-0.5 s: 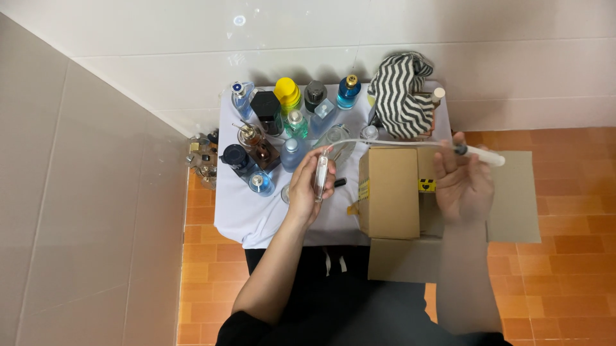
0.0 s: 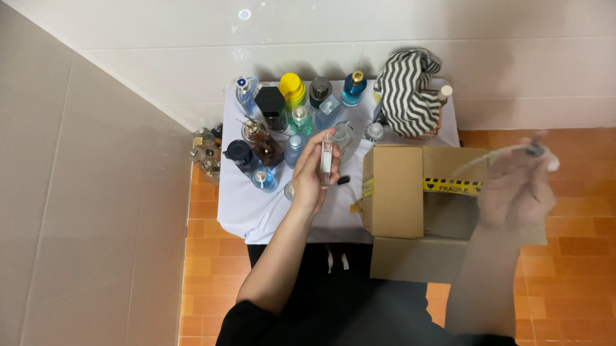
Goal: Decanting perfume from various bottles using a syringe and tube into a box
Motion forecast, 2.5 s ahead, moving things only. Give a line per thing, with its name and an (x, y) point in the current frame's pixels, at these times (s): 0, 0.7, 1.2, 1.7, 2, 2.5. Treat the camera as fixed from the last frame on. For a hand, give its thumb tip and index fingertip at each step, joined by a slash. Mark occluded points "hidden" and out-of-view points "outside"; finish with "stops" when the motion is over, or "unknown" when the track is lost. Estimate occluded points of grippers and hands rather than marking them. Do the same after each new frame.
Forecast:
small clear glass vial: (326, 161) (310, 125) (342, 145) (338, 186) (339, 187) (340, 191)
plastic syringe with clear tube: (541, 156) (545, 159) (518, 156) (503, 149) (519, 108) (401, 107)
left hand: (321, 145)/(333, 132) (307, 115)/(310, 93) (350, 150)/(351, 136) (351, 190)/(350, 177) (348, 190)/(348, 179) (347, 193)/(347, 184)
right hand: (544, 161)/(547, 155) (547, 165)/(548, 140) (519, 163)/(520, 146) (505, 151)/(502, 137) (497, 106)/(526, 104) (403, 108)/(400, 101)

